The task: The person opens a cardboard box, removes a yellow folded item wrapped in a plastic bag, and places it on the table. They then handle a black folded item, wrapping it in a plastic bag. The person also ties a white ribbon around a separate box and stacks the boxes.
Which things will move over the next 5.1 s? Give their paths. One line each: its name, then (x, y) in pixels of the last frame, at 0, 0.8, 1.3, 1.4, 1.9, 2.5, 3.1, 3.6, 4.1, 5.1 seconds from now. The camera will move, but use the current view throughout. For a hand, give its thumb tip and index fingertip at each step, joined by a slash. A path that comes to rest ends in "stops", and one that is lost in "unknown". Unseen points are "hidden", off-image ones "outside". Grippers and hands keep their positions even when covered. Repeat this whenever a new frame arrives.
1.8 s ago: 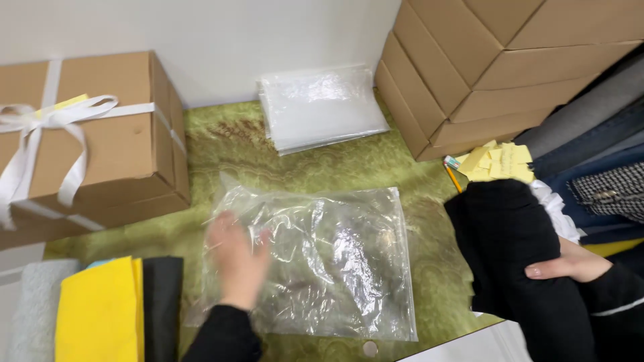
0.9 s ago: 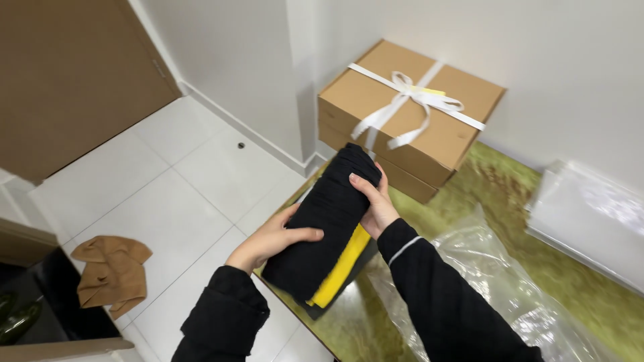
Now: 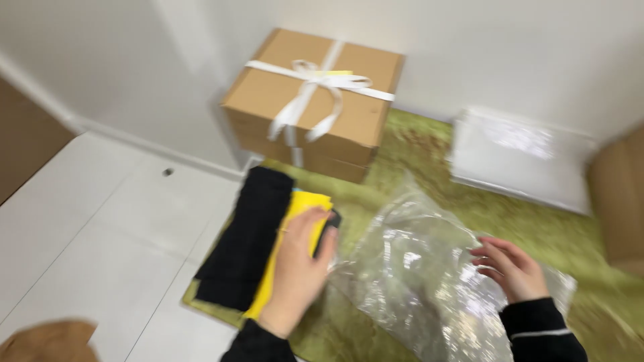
clear plastic zip bag: (438, 277) (474, 295) (470, 301) (474, 312) (483, 301) (477, 286) (457, 284) (485, 280) (489, 295) (465, 278)
left hand: (331, 232)/(330, 215) (368, 287)/(361, 267) (353, 339)/(346, 333) (357, 349)/(348, 334) (397, 208)/(390, 210) (400, 215)/(393, 195) (384, 245)/(365, 221) (412, 315)/(391, 286) (409, 312)/(407, 276) (542, 261)/(536, 257)
right hand: (486, 245)/(479, 241) outside outside outside (536, 259)/(545, 246) (539, 270)/(554, 255) (538, 262)/(553, 251) (388, 251)/(378, 229) (417, 312)/(413, 285) (528, 338)/(542, 336)

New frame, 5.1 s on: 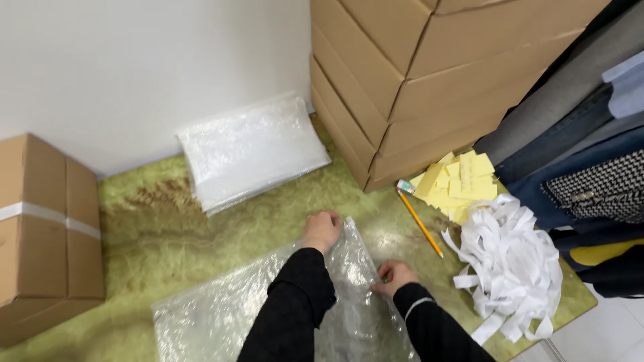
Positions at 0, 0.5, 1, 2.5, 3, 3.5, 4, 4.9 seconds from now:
clear plastic zip bag: (267, 317) (266, 300) (269, 295) (284, 325) outside (332, 355) (332, 349) (333, 349)
left hand: (339, 221)/(337, 218) (349, 219)/(349, 221) (312, 190)/(315, 189) outside outside (261, 298)/(260, 305) (322, 356)/(314, 319) (280, 355)/(266, 318)
right hand: (371, 289)/(379, 277) (351, 222)/(352, 221) (374, 280)/(377, 284) outside outside (421, 346)/(419, 345) (409, 337)/(410, 342) outside

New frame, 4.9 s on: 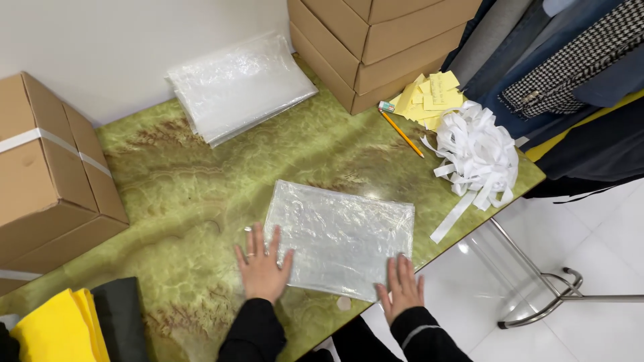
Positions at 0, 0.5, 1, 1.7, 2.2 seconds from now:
clear plastic zip bag: (339, 239) (348, 239) (336, 215) (246, 78) (243, 83)
left hand: (294, 249)/(277, 224) (285, 232)/(274, 235) (285, 246)/(267, 233) (186, 114)/(190, 116) (208, 93)/(182, 72)
right hand: (375, 283)/(388, 255) (410, 263)/(416, 274) unknown

